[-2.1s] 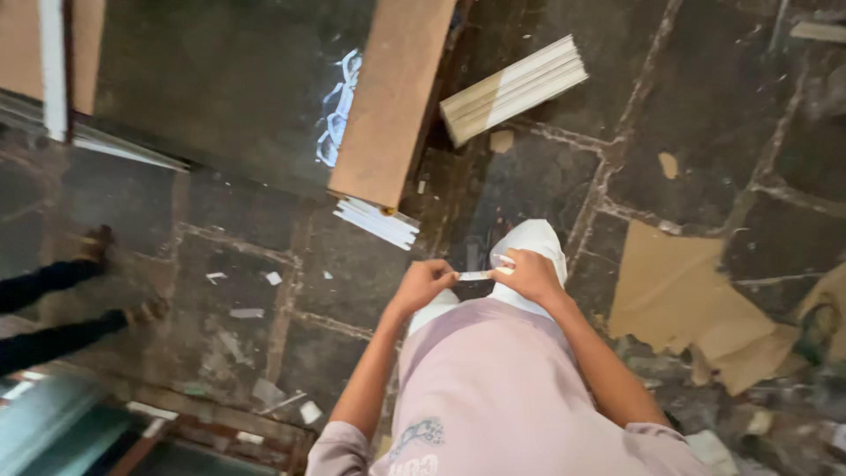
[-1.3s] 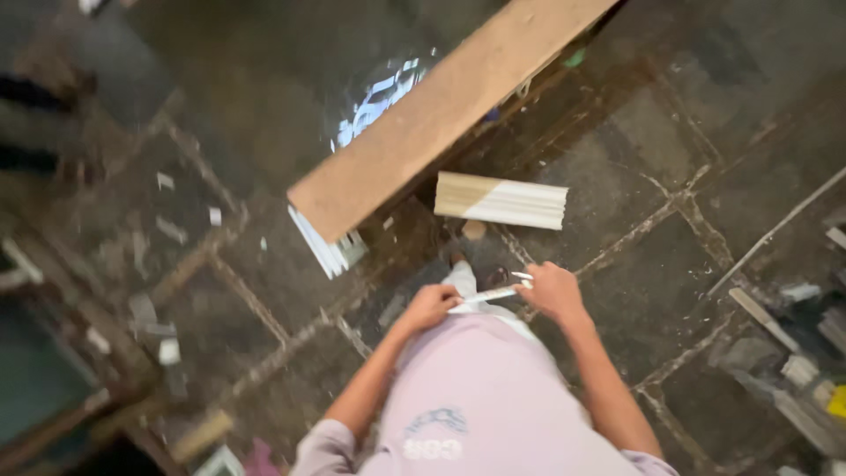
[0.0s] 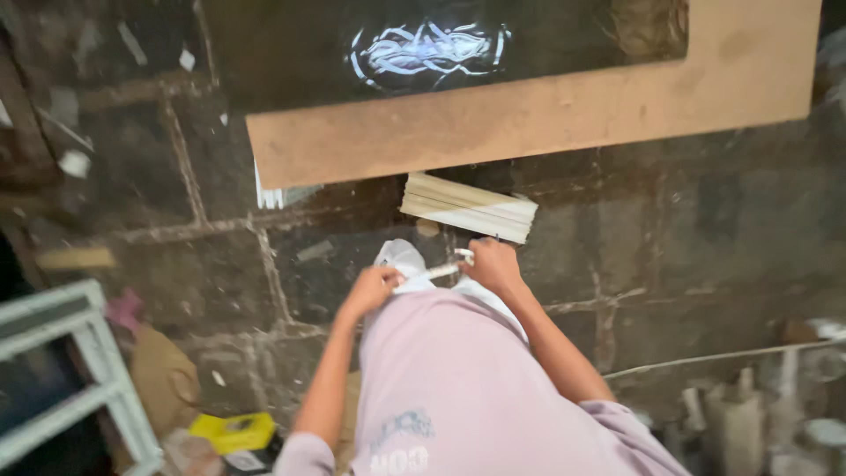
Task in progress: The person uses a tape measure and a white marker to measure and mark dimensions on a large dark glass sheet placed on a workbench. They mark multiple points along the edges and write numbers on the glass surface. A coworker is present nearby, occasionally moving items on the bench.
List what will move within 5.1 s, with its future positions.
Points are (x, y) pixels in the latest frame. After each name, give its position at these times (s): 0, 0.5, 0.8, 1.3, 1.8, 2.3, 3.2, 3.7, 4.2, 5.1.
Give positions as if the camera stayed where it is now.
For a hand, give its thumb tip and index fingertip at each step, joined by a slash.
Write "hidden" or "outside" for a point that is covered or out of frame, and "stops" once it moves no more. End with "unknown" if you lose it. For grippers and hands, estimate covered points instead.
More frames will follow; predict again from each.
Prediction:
blue and cream tape measure: (463, 266) (473, 272) (481, 244) (531, 162) (472, 90) (453, 58) (610, 20) (632, 30) (693, 23) (734, 29)
white marker: (464, 253) (478, 263) (488, 232) (529, 145) (486, 78) (453, 42) (614, 3) outside (680, 9) (699, 21)
left hand: (400, 282)/(399, 281) (408, 264)/(411, 261) (419, 241)/(420, 239) (359, 235)/(362, 228) (234, 102)/(227, 94) (230, 102)/(224, 99) (605, 63)/(577, 29) (640, 63)/(613, 31) (675, 55)/(660, 25) (696, 73)/(699, 40)
right hand: (459, 266)/(474, 257) (468, 273)/(486, 270) (480, 244)/(496, 241) (528, 166)/(538, 148) (473, 94)/(497, 85) (444, 59)/(468, 48) (598, 27)/(624, 12) (646, 2)/(654, 9) (684, 14)/(681, 11) (684, 20)/(684, 21)

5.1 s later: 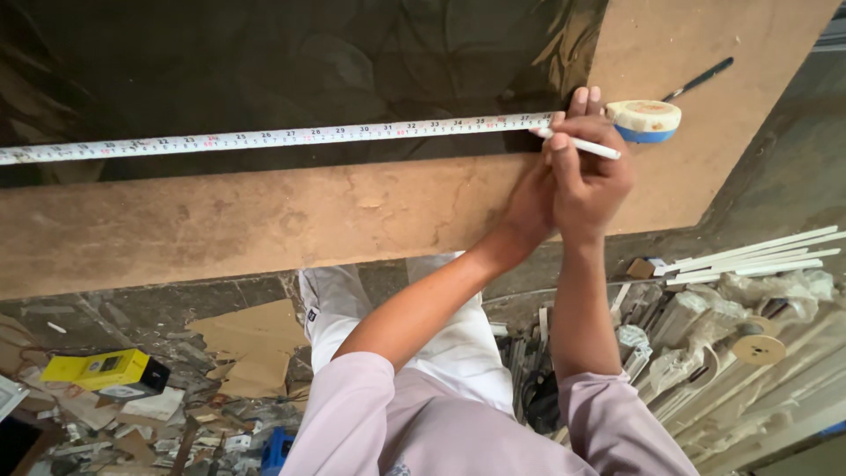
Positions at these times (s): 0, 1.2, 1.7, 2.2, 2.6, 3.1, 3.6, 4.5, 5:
white marker: (582, 144) (543, 117) stops
left hand: (576, 167)/(591, 121) (581, 186)/(590, 161) (582, 181)/(591, 157) (581, 187)/(588, 164) (583, 186)/(592, 160) (583, 184)/(589, 162) stops
right hand: (560, 131)/(561, 128) (529, 117)/(523, 110) (525, 118)/(519, 110) (525, 118)/(520, 111) (522, 115)/(522, 112) (529, 118)/(524, 111) stops

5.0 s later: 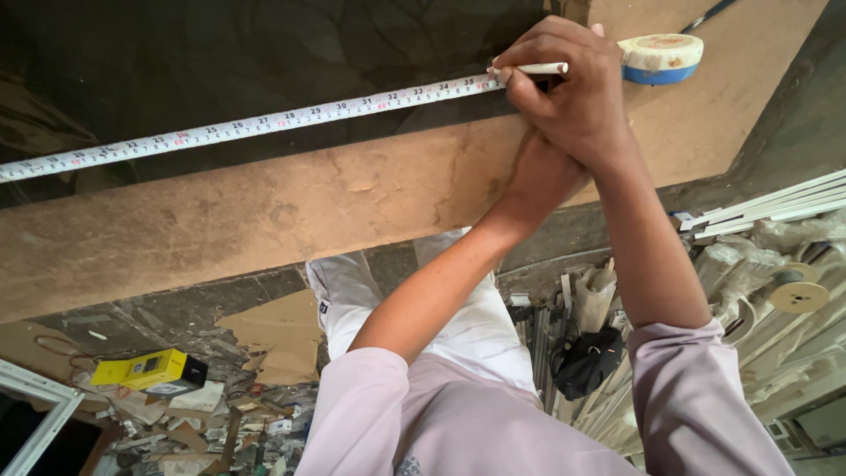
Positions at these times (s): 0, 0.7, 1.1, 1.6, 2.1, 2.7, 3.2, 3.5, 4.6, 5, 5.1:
blue and cream tape measure: (661, 58) (660, 58) (658, 57) (623, 72) (629, 94) (558, 230) (485, 167) (411, 61) hidden hidden hidden
white marker: (531, 69) (532, 69) (531, 68) (650, 44) (624, 43) (560, 168) (471, 88) outside hidden hidden hidden
left hand: (590, 146)/(593, 117) (598, 144)/(607, 111) (599, 144)/(614, 108) (615, 114)/(605, 59) (215, 198)/(161, 178) (72, 255)/(63, 247) outside outside unknown
right hand: (522, 75)/(510, 66) (517, 71)/(509, 62) (514, 70)/(508, 60) (606, 70)/(631, 27) (604, 99)/(611, 76) (543, 205)/(554, 162) (463, 136)/(468, 109) (406, 11)/outside unknown

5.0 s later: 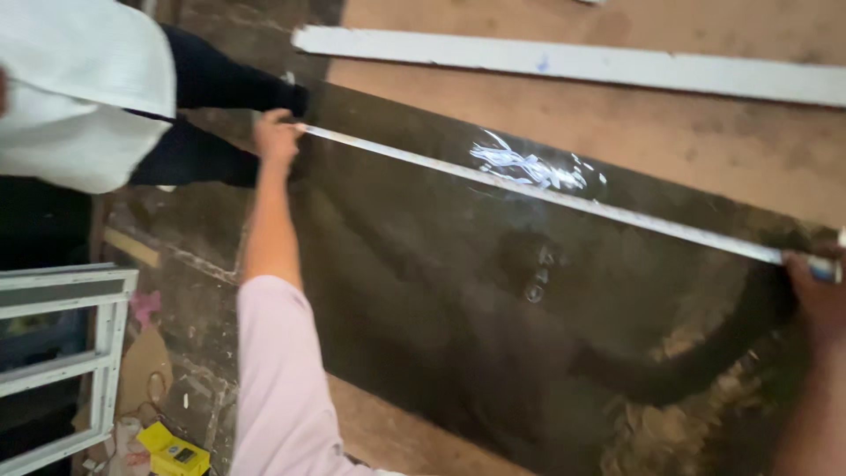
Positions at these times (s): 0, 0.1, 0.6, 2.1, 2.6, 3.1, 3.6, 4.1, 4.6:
blue and cream tape measure: (822, 268) (833, 267) outside outside outside outside outside outside outside
white marker: (841, 238) outside outside (841, 296) (835, 297) (829, 296) (828, 296) (827, 295) outside
left hand: (303, 125)/(291, 110) (296, 123)/(285, 106) (448, 158)/(433, 127) (845, 364)/outside (835, 365)/(845, 330) (833, 365)/(844, 328) (838, 367)/outside (832, 368)/(840, 333) (831, 370)/(845, 335)
right hand: (785, 259)/(815, 257) (802, 265)/(838, 256) outside (829, 294)/(830, 281) (824, 295)/(821, 289) (816, 293)/(813, 287) (817, 294)/(812, 286) (818, 294)/(812, 286) (843, 291)/(845, 287)

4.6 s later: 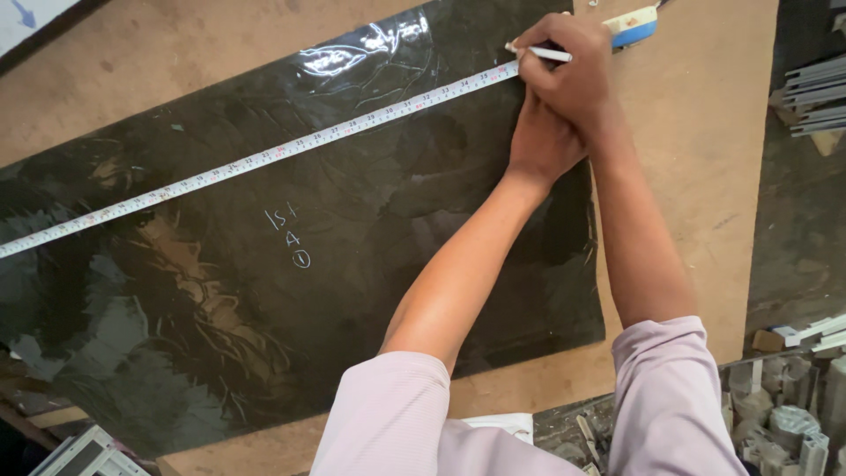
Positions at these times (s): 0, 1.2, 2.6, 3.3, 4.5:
blue and cream tape measure: (632, 26) (440, 417) outside outside outside
white marker: (543, 53) (447, 410) outside outside outside
left hand: (596, 118)/(589, 71) (383, 414)/(379, 399) outside/(373, 470) (289, 474)/(300, 461) outside
right hand: (532, 44)/(528, 38) (443, 424)/(438, 418) outside outside outside

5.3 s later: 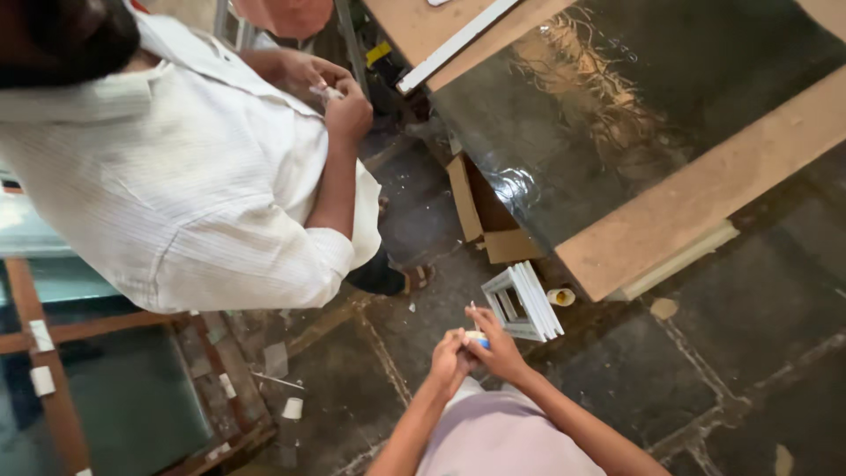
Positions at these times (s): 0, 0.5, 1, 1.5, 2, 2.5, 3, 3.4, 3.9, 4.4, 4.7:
blue and cream tape measure: (476, 341) (499, 320) (519, 279) (514, 242) (517, 252) (493, 201) (493, 131) (472, 126) (480, 134) (482, 145) (485, 147)
white marker: (473, 312) (500, 297) (531, 266) (531, 244) (525, 264) (501, 224) (496, 151) (478, 142) (486, 137) (488, 146) (491, 148)
left hand: (462, 331)/(468, 334) (486, 303)/(491, 302) (508, 267)/(507, 275) (521, 210)/(513, 212) (456, 76)/(456, 82) (447, 36)/(448, 42) (461, 30)/(467, 32) (466, 65)/(475, 71) (424, 2)/(420, 14) (452, 22)/(446, 26) (449, 39)/(443, 48)
right hand: (471, 341)/(471, 309) (486, 323)/(497, 287) (513, 275)/(535, 251) (516, 237)/(535, 228) (509, 256)/(529, 247) (489, 216)/(510, 217) (490, 143)/(505, 148) (471, 135)/(480, 138) (480, 129)/(490, 132) (481, 138)/(492, 142) (485, 139)/(496, 143)

